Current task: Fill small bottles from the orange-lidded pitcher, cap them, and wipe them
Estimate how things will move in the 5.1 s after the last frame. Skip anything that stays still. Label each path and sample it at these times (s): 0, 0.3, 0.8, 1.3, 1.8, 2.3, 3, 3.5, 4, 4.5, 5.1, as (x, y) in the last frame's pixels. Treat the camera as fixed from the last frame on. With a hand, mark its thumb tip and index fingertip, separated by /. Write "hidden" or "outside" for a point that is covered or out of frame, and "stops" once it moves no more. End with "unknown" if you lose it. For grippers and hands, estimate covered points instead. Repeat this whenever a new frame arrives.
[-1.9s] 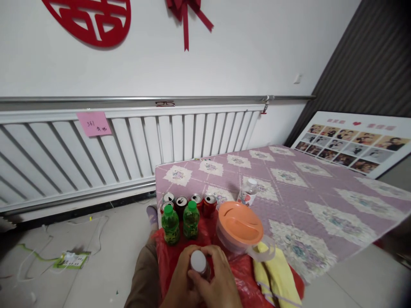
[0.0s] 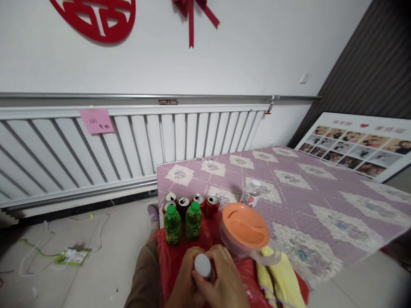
white bottle cap: (203, 264) (203, 264) (202, 264) (202, 264) (218, 264) (244, 307) (252, 296) stops
orange-lidded pitcher: (244, 233) (244, 233) (244, 233) (244, 233) (244, 233) (244, 233) (244, 233) (244, 233) (244, 233) (246, 238) (243, 243)
left hand: (211, 283)/(206, 257) (213, 285)/(207, 255) (211, 279)/(207, 255) (209, 280)/(206, 254) (206, 275)/(204, 254) (202, 274)/(200, 253) (204, 275)/(199, 255) (208, 272)/(202, 255) unknown
right hand: (200, 270)/(203, 265) (205, 274)/(196, 259) (202, 271)/(199, 245) (202, 274)/(201, 242) (217, 271)/(216, 247) (241, 307)/(236, 291) (254, 301)/(246, 284) (291, 269)/(289, 259) (275, 238)/(268, 249) (277, 239)/(265, 248) (277, 241)/(265, 248)

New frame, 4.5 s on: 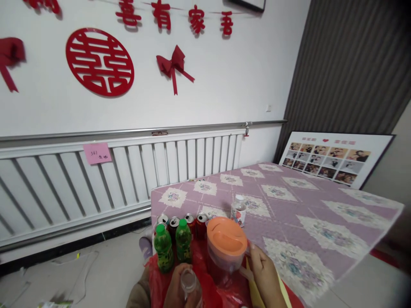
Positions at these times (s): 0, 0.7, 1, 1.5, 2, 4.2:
small clear plastic bottle: hidden (191, 295) (189, 285) (193, 284) (191, 285) (188, 282)
orange-lidded pitcher: (226, 247) (224, 253) (223, 250) (219, 247) (213, 242) (201, 282)
right hand: (248, 243)/(243, 255) (248, 245)/(243, 255) (246, 243)/(241, 256) (243, 240)/(243, 258) (232, 237)/(242, 256) (225, 252)/(241, 282)

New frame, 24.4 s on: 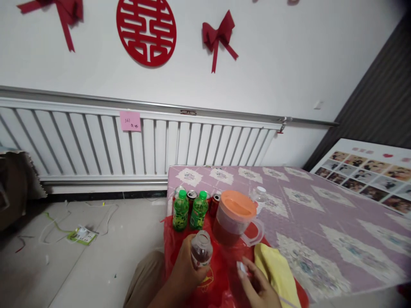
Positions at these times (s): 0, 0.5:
white bottle cap: (242, 269) (206, 234)
right hand: (239, 268)/(239, 259) (209, 240)/(199, 226)

